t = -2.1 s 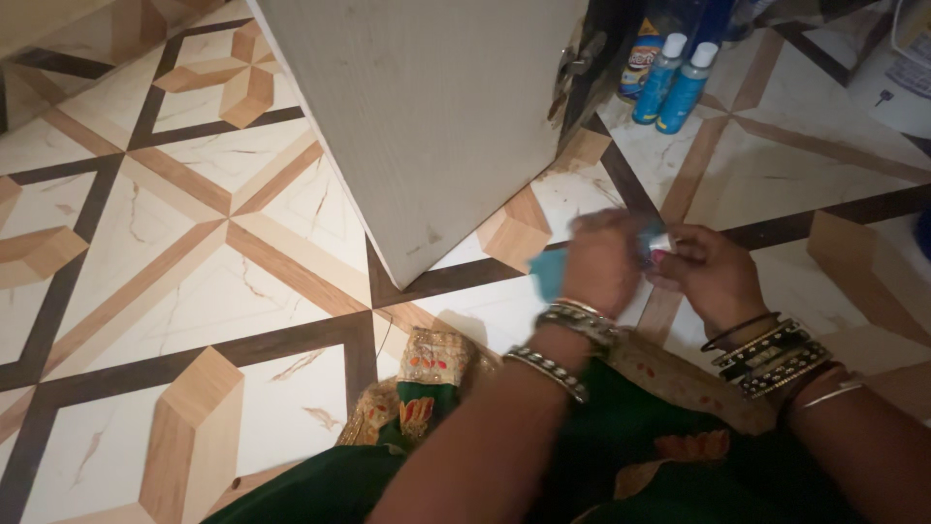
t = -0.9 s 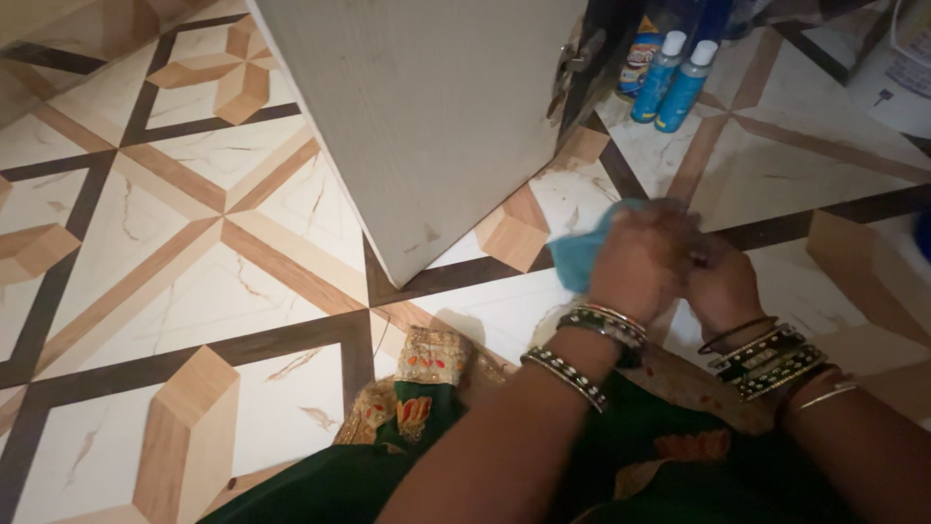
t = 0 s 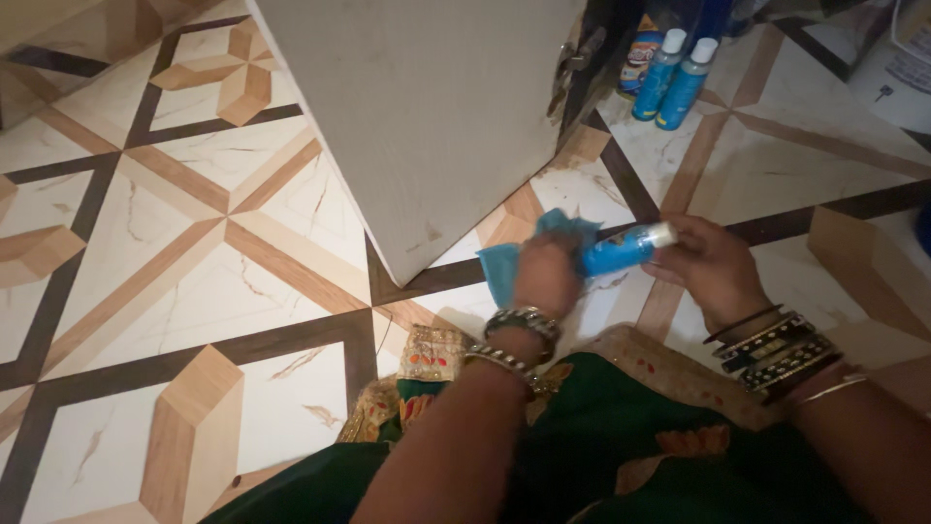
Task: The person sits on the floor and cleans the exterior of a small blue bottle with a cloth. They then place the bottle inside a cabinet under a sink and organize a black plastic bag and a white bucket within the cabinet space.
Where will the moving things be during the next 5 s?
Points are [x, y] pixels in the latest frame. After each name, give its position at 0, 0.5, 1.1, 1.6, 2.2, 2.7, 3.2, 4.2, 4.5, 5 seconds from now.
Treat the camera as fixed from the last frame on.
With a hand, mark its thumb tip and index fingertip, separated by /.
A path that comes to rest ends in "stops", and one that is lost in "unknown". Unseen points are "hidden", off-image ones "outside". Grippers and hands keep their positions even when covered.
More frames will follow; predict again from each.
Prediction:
teal cleaning cloth: [532, 250] [534, 239] [522, 241] [528, 241] [539, 236] [543, 235] [555, 231] [565, 239] [545, 253] [541, 241]
left hand: [575, 264]/[582, 239] [571, 259]/[572, 239] [559, 254]/[564, 236] [577, 267]/[572, 244] [575, 266]/[573, 249] [567, 268]/[577, 244] [586, 276]/[582, 245] [609, 253]/[625, 225] [607, 243]/[612, 212] [589, 251]/[598, 227]

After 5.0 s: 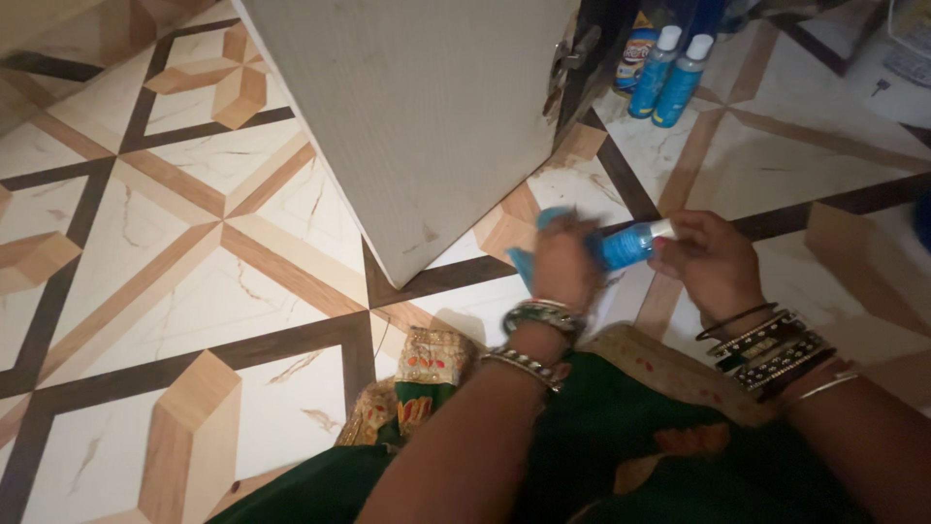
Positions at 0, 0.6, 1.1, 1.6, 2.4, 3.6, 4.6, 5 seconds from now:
teal cleaning cloth: [544, 240] [563, 257] [557, 256] [546, 250] [634, 206] [880, 15] hidden outside
small blue bottle with white cap: [628, 245] [652, 231] [643, 243] [636, 247] hidden outside hidden hidden
left hand: [592, 251]/[602, 227] [646, 239]/[654, 208] [619, 244]/[621, 215] [605, 263]/[606, 231] [648, 265]/[693, 222] [896, 86]/outside unknown
right hand: [659, 247]/[667, 219] [657, 250]/[661, 219] [659, 243]/[673, 229] [667, 249]/[665, 223] [699, 213]/[676, 220] outside unknown

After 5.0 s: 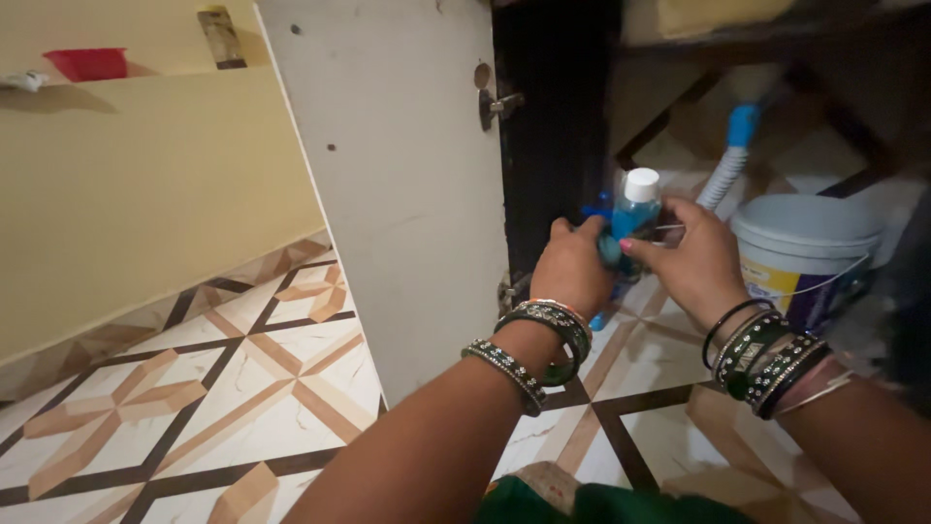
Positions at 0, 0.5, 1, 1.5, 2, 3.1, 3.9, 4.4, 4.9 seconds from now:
teal cleaning cloth: [608, 249] [587, 275] [558, 305] [549, 337] [542, 362] [534, 339] [610, 260] [604, 223] [638, 91]
small blue bottle with white cap: [633, 215] [604, 253] [566, 285] [550, 290] stops
small blue bottle with white cap: [605, 306] [605, 306] [605, 306] [605, 306] [605, 306] [597, 306] [630, 263] [666, 216] [683, 164]
left hand: [610, 267]/[604, 219] [585, 282]/[581, 252] [560, 322]/[550, 299] [555, 325]/[542, 299] [556, 317]/[549, 304] [574, 331]/[569, 313] [609, 291]/[608, 255] [602, 240]/[594, 201] [685, 73]/[626, 32]
right hand: [625, 246]/[646, 217] [599, 273]/[620, 239] [564, 298]/[577, 280] [548, 298]/[556, 277] [549, 304]/[560, 280] [589, 295]/[593, 271] [640, 261]/[639, 265] [700, 177]/[705, 174] [725, 102]/[739, 90]

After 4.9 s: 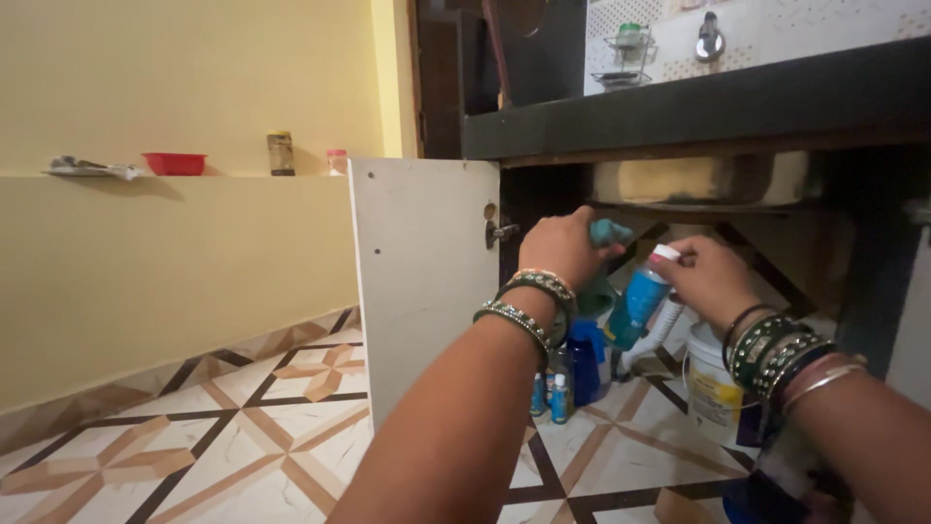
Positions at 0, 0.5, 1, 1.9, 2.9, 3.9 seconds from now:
teal cleaning cloth: [602, 255] [628, 276] [599, 353] [520, 470] outside [481, 522]
small blue bottle with white cap: [640, 298] [638, 354] [627, 354] hidden outside outside
left hand: [627, 249]/[594, 223] [619, 229]/[595, 212] [601, 325]/[568, 303] [528, 456]/[508, 433] outside outside
right hand: [656, 264]/[666, 257] [659, 310]/[665, 310] [621, 335]/[618, 340] [549, 484]/[547, 486] outside outside

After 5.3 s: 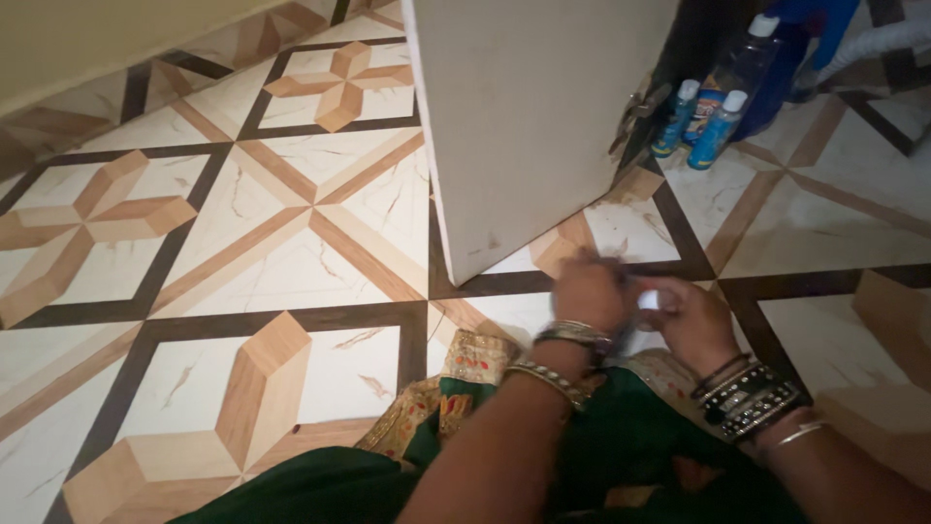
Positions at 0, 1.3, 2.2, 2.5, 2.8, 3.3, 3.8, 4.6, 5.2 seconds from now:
teal cleaning cloth: [620, 298] [597, 292] [649, 268] [574, 323] [652, 279] [652, 302] [652, 298] [604, 311] [592, 301]
small blue bottle with white cap: [640, 300] [619, 302] [589, 305] [621, 311] [582, 306] [575, 312] [577, 312] [625, 302] [632, 300]
left hand: [640, 287]/[622, 276] [598, 277]/[596, 273] [649, 279]/[649, 272] [573, 293]/[575, 289] [663, 291]/[659, 275] [647, 289]/[646, 280] [650, 277]/[644, 264] [606, 286]/[594, 278] [598, 300]/[590, 283]
right hand: [646, 318]/[645, 287] [644, 309]/[644, 307] [657, 291]/[646, 302] [668, 297]/[668, 291] [669, 298]/[670, 294] [657, 297]/[663, 313] [658, 294]/[659, 280] [649, 302]/[650, 288] [667, 294]/[665, 296]

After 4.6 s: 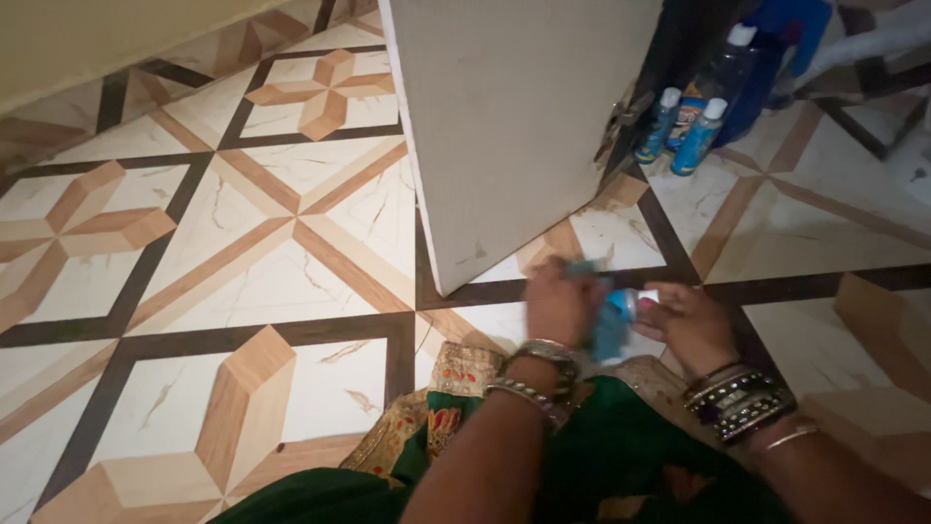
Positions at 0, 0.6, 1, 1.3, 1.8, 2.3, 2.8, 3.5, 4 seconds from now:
teal cleaning cloth: [601, 313] [589, 303] [657, 280] [601, 288] [632, 288] [652, 277] [660, 281] [594, 297] [615, 299]
small blue bottle with white cap: [621, 304] [628, 301] [578, 308] [622, 307] [645, 296] [565, 302] [576, 305] [626, 299] [642, 303]
left hand: [603, 288]/[591, 281] [595, 302]/[587, 286] [669, 304]/[661, 281] [606, 333]/[614, 281] [624, 298]/[635, 270] [640, 293]/[652, 267] [650, 293]/[657, 270] [588, 298]/[588, 285] [624, 301]/[618, 283]
right hand: [645, 304]/[645, 290] [662, 296]/[660, 298] [672, 301]/[661, 302] [657, 296]/[655, 311] [659, 288]/[656, 289] [660, 298]/[660, 289] [660, 290]/[662, 289] [662, 290]/[655, 294] [681, 281]/[671, 292]

